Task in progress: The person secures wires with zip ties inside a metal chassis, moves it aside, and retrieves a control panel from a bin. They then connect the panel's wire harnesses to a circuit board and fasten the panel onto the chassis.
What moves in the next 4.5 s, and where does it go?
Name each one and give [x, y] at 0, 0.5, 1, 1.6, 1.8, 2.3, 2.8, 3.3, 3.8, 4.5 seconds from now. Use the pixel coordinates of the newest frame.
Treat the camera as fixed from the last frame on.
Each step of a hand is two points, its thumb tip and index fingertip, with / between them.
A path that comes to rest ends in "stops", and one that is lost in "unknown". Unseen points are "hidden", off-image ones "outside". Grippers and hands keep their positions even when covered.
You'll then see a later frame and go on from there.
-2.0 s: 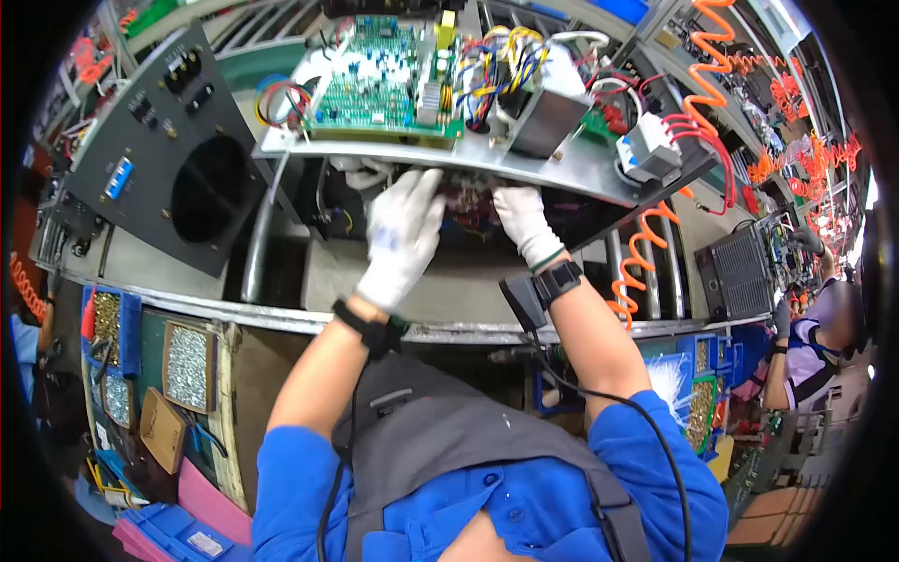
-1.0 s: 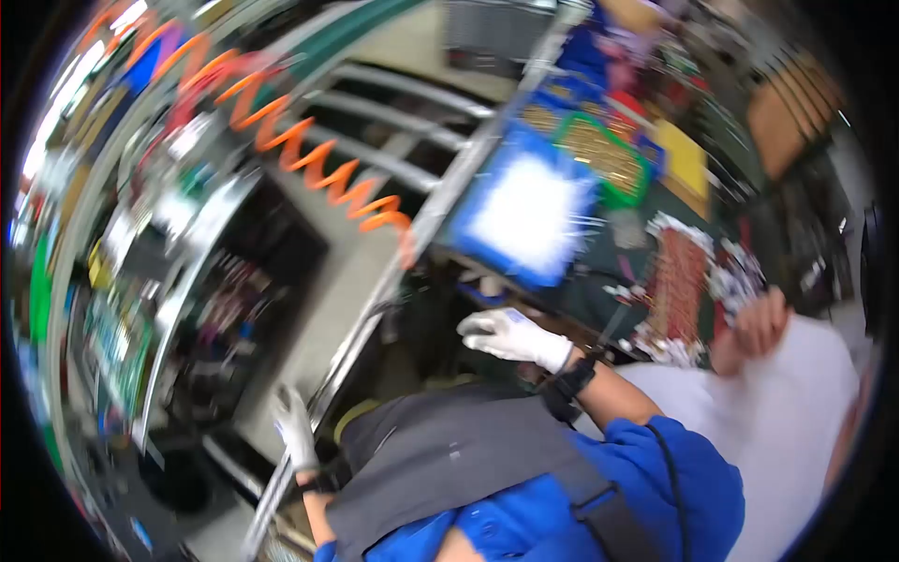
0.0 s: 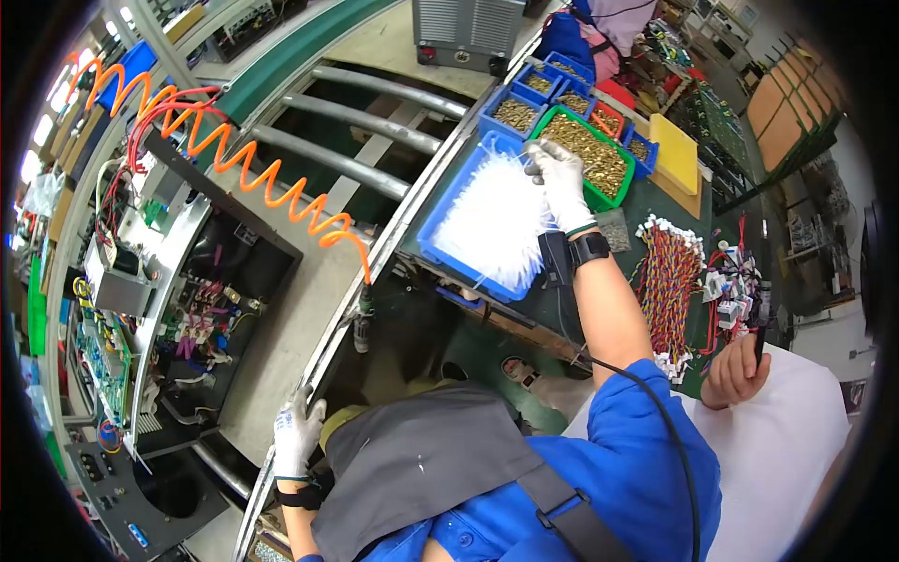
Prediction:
left hand: [319, 405]/[305, 390] [373, 356]/[388, 321] [288, 394]/[292, 390] [219, 270]/[219, 269] [220, 260]/[223, 257] [225, 273]/[229, 261] [227, 269]/[224, 261] [230, 267]/[216, 260] [228, 264]/[213, 258] [314, 390]/[306, 372]
right hand: [526, 149]/[524, 147] [364, 337]/[354, 327] [288, 301]/[290, 305] [227, 252]/[226, 232] [247, 253]/[249, 240] [243, 269]/[242, 261] [239, 261]/[241, 252] [251, 296]/[245, 291] [231, 262]/[233, 263] [300, 388]/[303, 384]

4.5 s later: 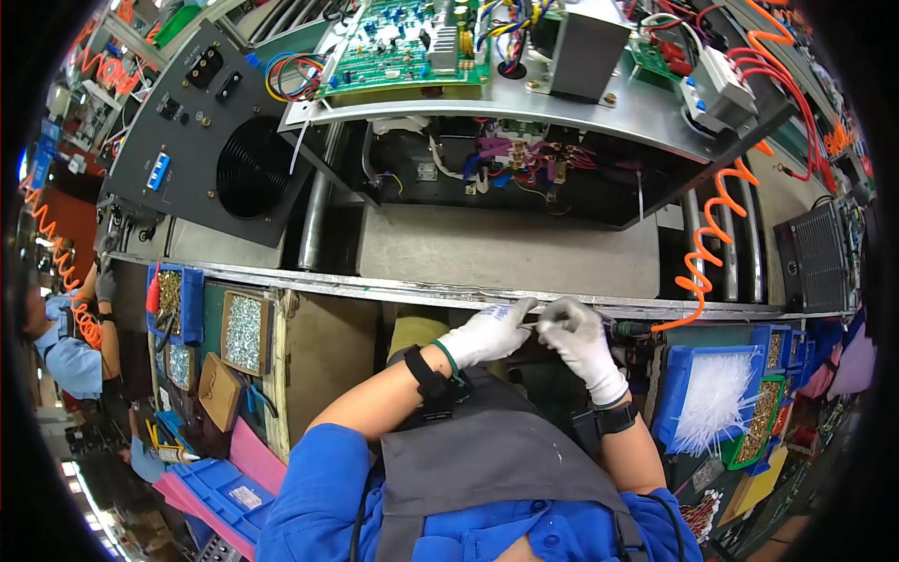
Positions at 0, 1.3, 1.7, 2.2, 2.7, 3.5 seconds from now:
white zip tie: hidden hidden [512, 166] [503, 209] [483, 204] hidden
left hand: [527, 327]/[531, 301] [465, 193]/[448, 189] [467, 195]/[457, 192] [467, 211]/[467, 195] [469, 192]/[468, 188] [464, 179]/[465, 188]
right hand: [542, 326]/[545, 324] [500, 184]/[490, 182] [503, 194]/[495, 195] [520, 227]/[516, 228] [498, 203]/[496, 199] [497, 199]/[494, 201]

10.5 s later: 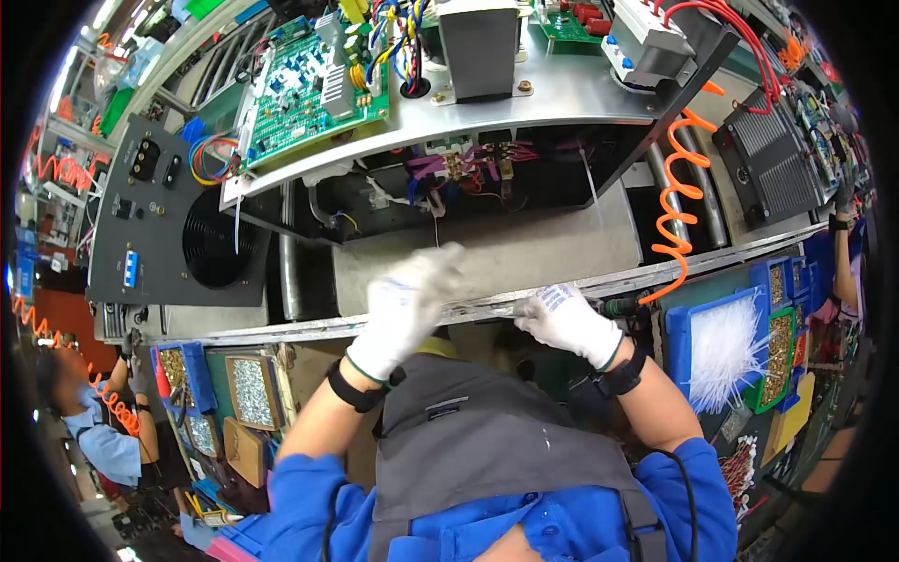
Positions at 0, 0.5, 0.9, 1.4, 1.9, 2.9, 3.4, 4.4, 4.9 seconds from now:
white zip tie: hidden [476, 203] [453, 188] hidden hidden [448, 234] [443, 215] hidden hidden
left hand: [435, 277]/[443, 253] [411, 239]/[406, 256] [434, 208]/[439, 211] [423, 214]/[427, 210] [432, 212]/[434, 204] [444, 223]/[440, 216] [433, 227]/[433, 227] [440, 229]/[439, 222] [405, 241]/[410, 230]
right hand: [513, 317]/[513, 310] [502, 209]/[495, 196] [474, 195]/[468, 188] [462, 194]/[452, 183] [461, 189]/[456, 178] [451, 211]/[446, 199] [457, 204]/[449, 195] [456, 229]/[440, 198] [452, 230]/[445, 219]

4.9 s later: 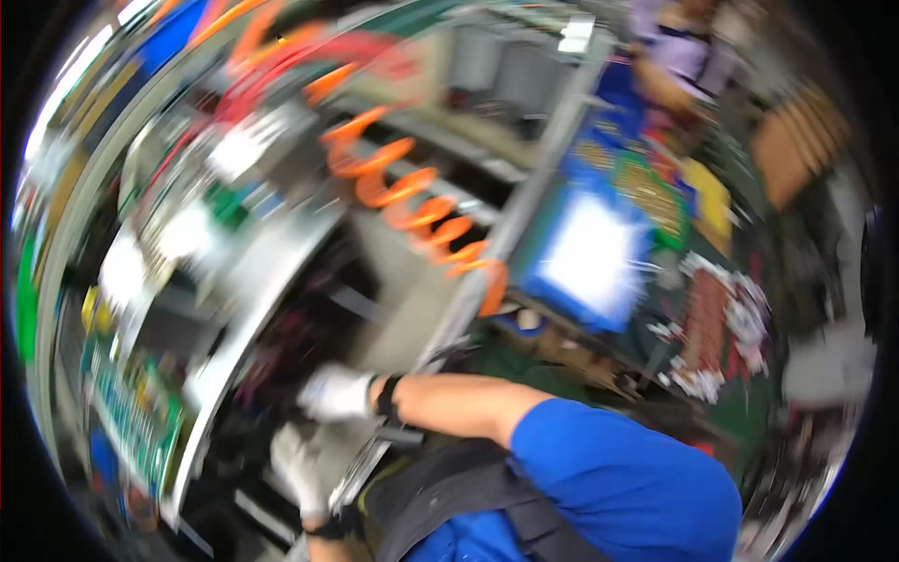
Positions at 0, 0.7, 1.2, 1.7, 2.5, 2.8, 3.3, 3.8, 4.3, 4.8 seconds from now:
metal chassis with circuit boards: [225, 302] [225, 302] [225, 302] [221, 319] [240, 322] [230, 313] [245, 389] stops
left hand: [294, 439]/[289, 426] [494, 325]/[482, 307] outside/[289, 556] [93, 437]/[100, 413] [202, 533]/[234, 535] [252, 544]/[248, 526] outside outside outside unknown
right hand: [310, 406]/[300, 401] [641, 299]/[599, 286] [319, 174]/[341, 113] [287, 128]/[329, 93] [182, 88]/[199, 105] [95, 213]/[128, 217] unknown

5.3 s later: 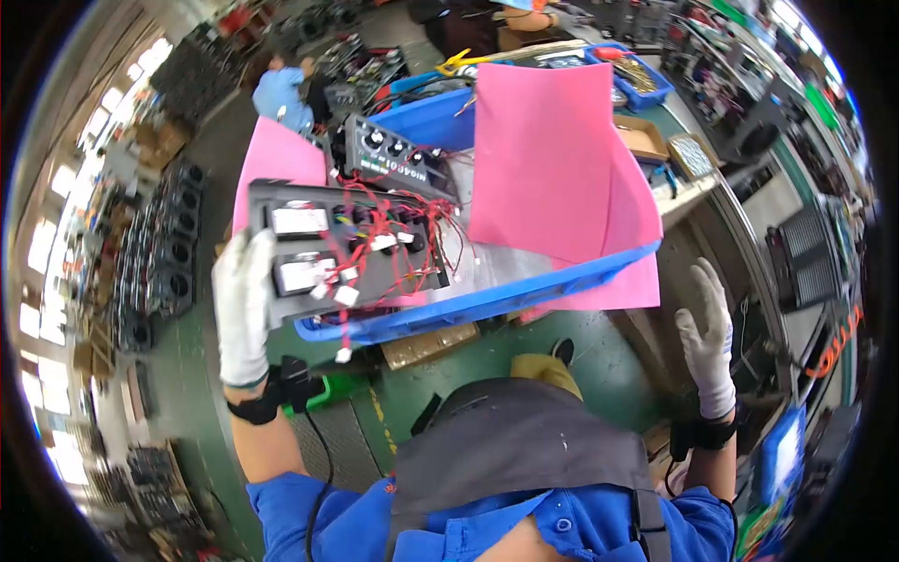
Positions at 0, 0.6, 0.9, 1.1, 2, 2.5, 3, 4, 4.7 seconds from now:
black control panel with red wires: [348, 246] [302, 331] outside [763, 249] [725, 396] [781, 394] hidden [834, 366] [784, 372]
left hand: [269, 242]/[272, 236] [159, 278]/[153, 183] unknown
right hand: [680, 310]/[698, 269] [705, 387]/[711, 363] [727, 373]/[727, 355] [735, 376]/[730, 351] [769, 440]/[763, 435] [819, 444]/[803, 437] unknown

